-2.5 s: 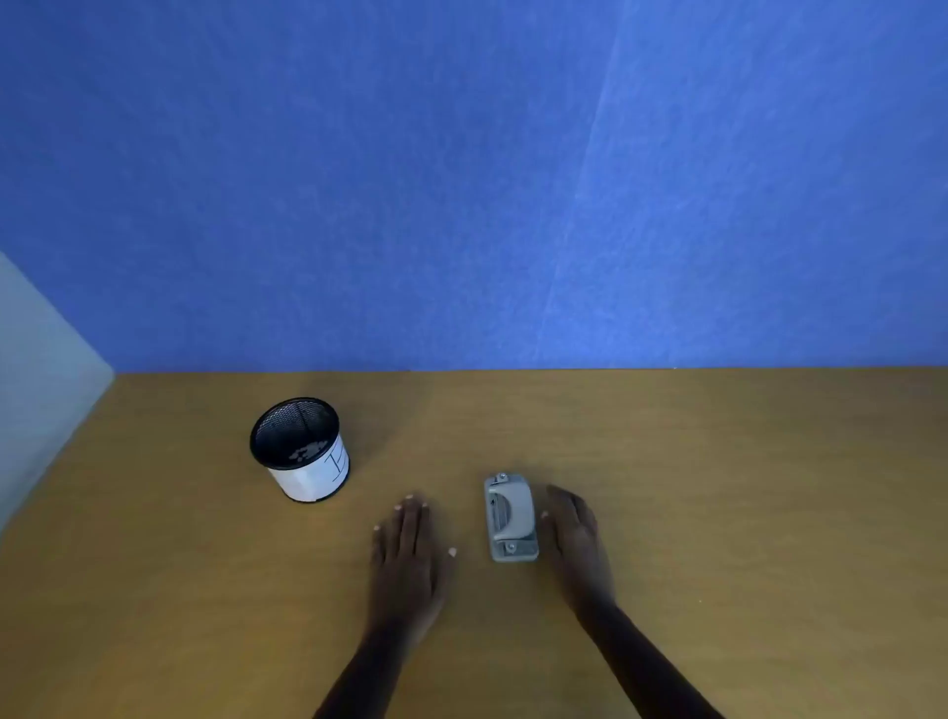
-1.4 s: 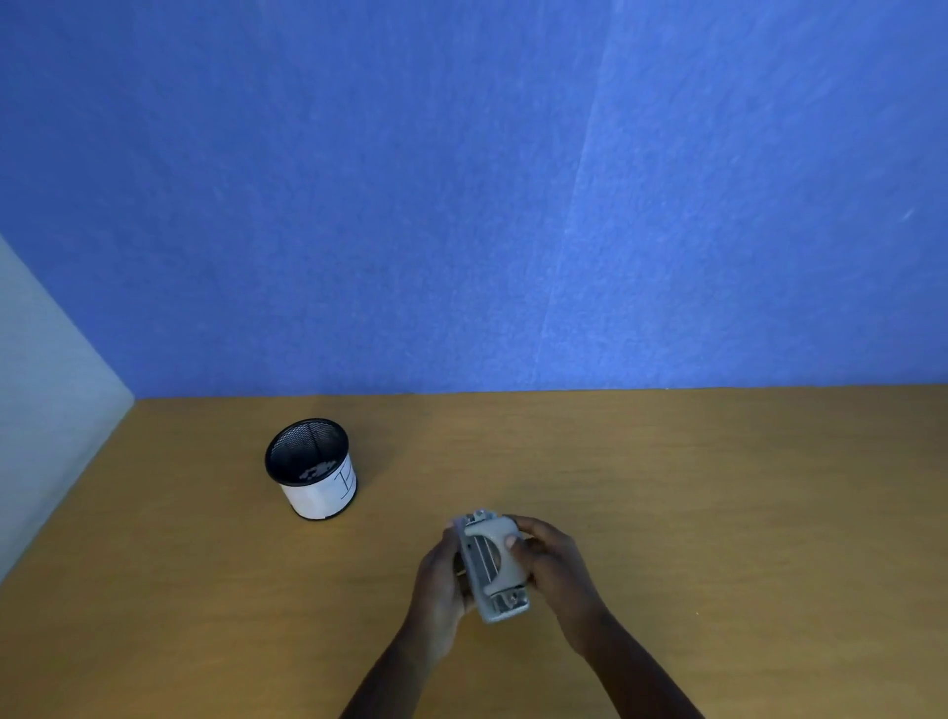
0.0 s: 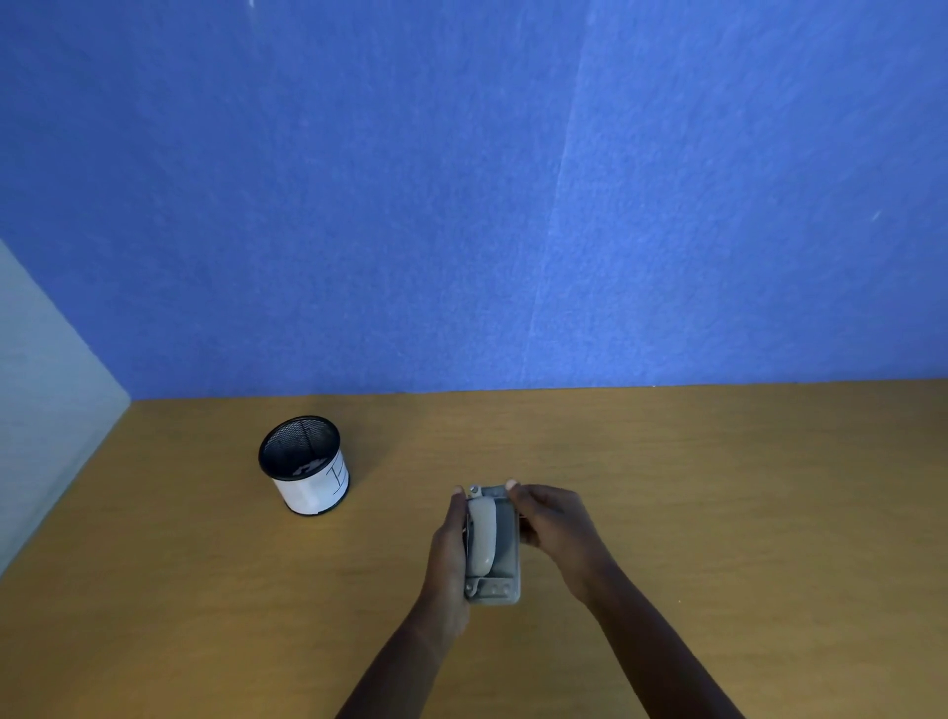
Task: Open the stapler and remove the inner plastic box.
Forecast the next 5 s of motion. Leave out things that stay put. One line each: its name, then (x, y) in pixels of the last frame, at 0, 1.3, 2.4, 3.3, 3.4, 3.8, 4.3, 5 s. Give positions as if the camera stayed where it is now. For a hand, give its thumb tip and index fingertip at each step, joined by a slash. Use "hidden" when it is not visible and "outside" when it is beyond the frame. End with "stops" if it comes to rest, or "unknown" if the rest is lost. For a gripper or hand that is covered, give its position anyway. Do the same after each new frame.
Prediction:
grey stapler (hole-punch style): (492, 544) (470, 525) (481, 543) (503, 501) (504, 504) (494, 517) (478, 532) (505, 498)
left hand: (467, 487)/(506, 510) (434, 483)/(479, 497) (446, 500)/(471, 512) (482, 525)/(506, 516) (479, 530)/(505, 518) (460, 513)/(501, 511) (440, 500)/(493, 493) (457, 517)/(501, 487)
right hand: (509, 481)/(495, 510) (506, 534)/(477, 533) (482, 538)/(473, 540) (504, 494)/(491, 502) (504, 495)/(491, 501) (497, 507)/(486, 517) (481, 519)/(481, 513) (515, 494)/(501, 495)

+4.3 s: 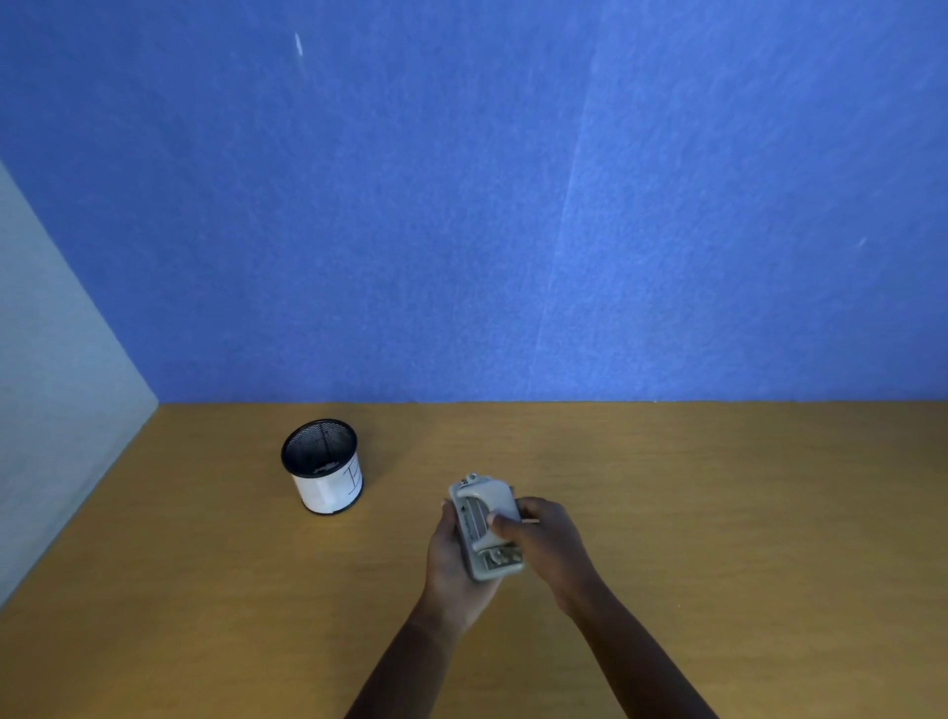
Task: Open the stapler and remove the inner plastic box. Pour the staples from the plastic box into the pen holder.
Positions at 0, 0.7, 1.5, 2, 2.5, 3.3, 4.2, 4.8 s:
grey stapler (hole-punch style): (487, 526) (513, 493) (532, 486) (549, 528) (556, 542) (559, 531) stops
clear plastic box: hidden (475, 521) (481, 511) (472, 518) (475, 525) (476, 510) (447, 484) (390, 460)
left hand: (451, 499)/(501, 492) (469, 507)/(509, 485) (467, 475)/(506, 474) (461, 496)/(490, 482) (455, 482)/(487, 488) (450, 483)/(483, 486) (367, 511)/(301, 514) (357, 490)/(274, 465)
right hand: (490, 514)/(490, 511) (522, 492)/(510, 491) (544, 492)/(523, 489) (571, 515)/(563, 510) (577, 529)/(570, 526) (512, 502)/(480, 517) (461, 473)/(428, 490) (404, 450)/(378, 464)

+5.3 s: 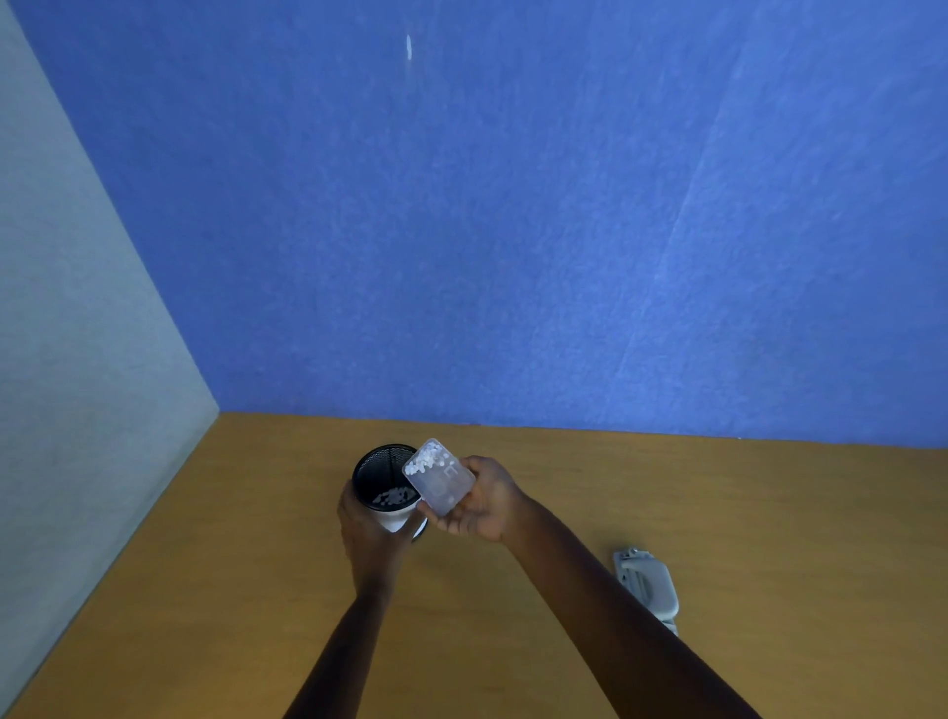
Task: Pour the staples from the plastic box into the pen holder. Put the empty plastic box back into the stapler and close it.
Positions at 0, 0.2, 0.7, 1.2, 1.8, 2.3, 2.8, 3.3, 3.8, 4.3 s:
clear plastic box: (438, 476) (432, 471) (384, 456) (383, 485) (411, 466) (392, 483) (410, 457) (405, 452) (439, 464) (507, 540)
left hand: (429, 510)/(361, 479) (431, 508)/(371, 476) (428, 506)/(376, 476) (426, 508)/(374, 479) (428, 507)/(368, 474) (430, 505)/(374, 477) (426, 506)/(368, 470) (429, 506)/(373, 471) (415, 537)/(358, 525) (476, 511)/(535, 523)
right hand: (451, 468)/(428, 476) (438, 461)/(428, 468) (406, 448)/(405, 463) (389, 481)/(393, 472) (436, 457)/(429, 457) (422, 467)/(399, 459) (445, 461)/(441, 463) (436, 468)/(431, 457) (455, 492)/(451, 473) (520, 566)/(514, 557)

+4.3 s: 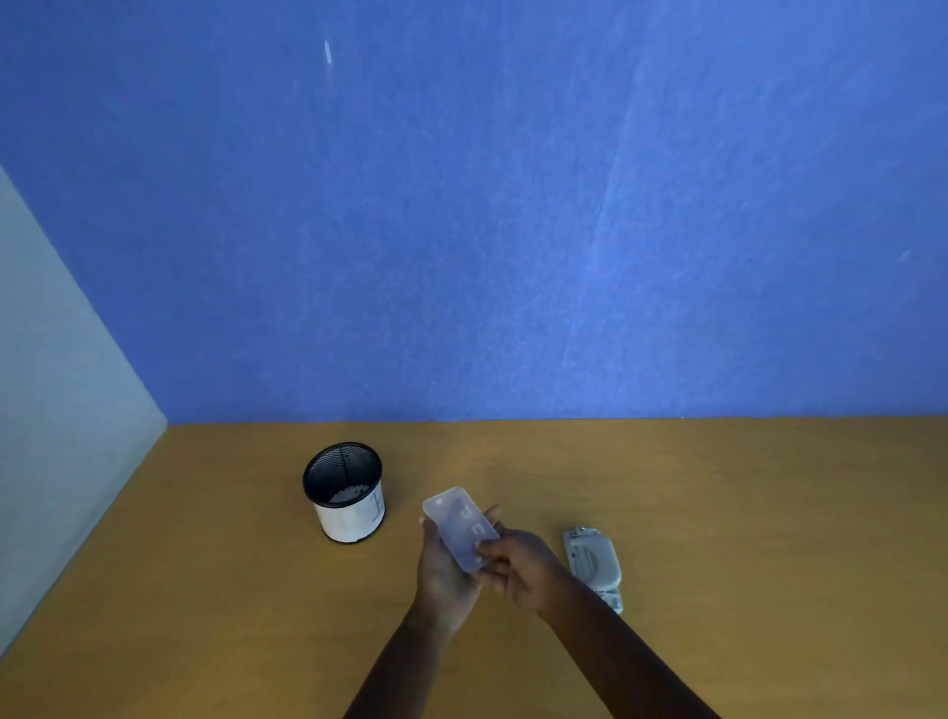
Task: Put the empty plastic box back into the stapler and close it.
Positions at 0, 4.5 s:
grey stapler (hole-punch style): (594, 565) (534, 536)
left hand: (429, 502)/(489, 509) (510, 511)/(513, 499)
right hand: (474, 551)/(467, 542) (547, 535)/(541, 521)

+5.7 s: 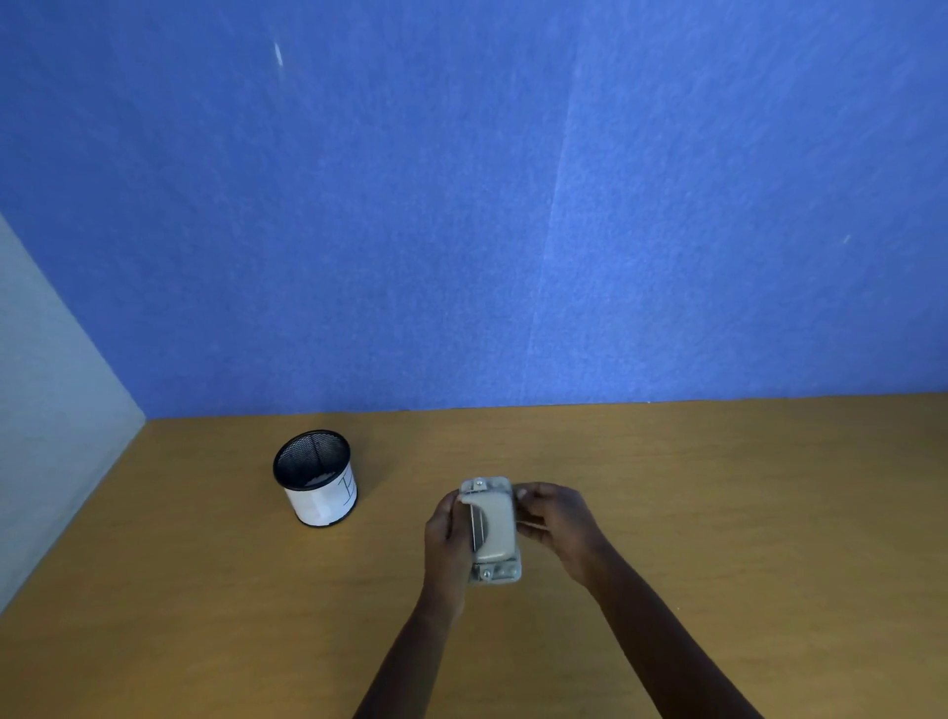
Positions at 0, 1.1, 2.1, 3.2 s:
grey stapler (hole-punch style): (492, 529) (496, 524) (512, 521) (561, 529)
left hand: (463, 498)/(485, 497) (473, 492)/(496, 498) (496, 559)/(512, 545) (457, 579)/(445, 533)
right hand: (517, 497)/(499, 498) (510, 509)/(497, 506) (523, 513)/(516, 512) (574, 519)/(568, 529)

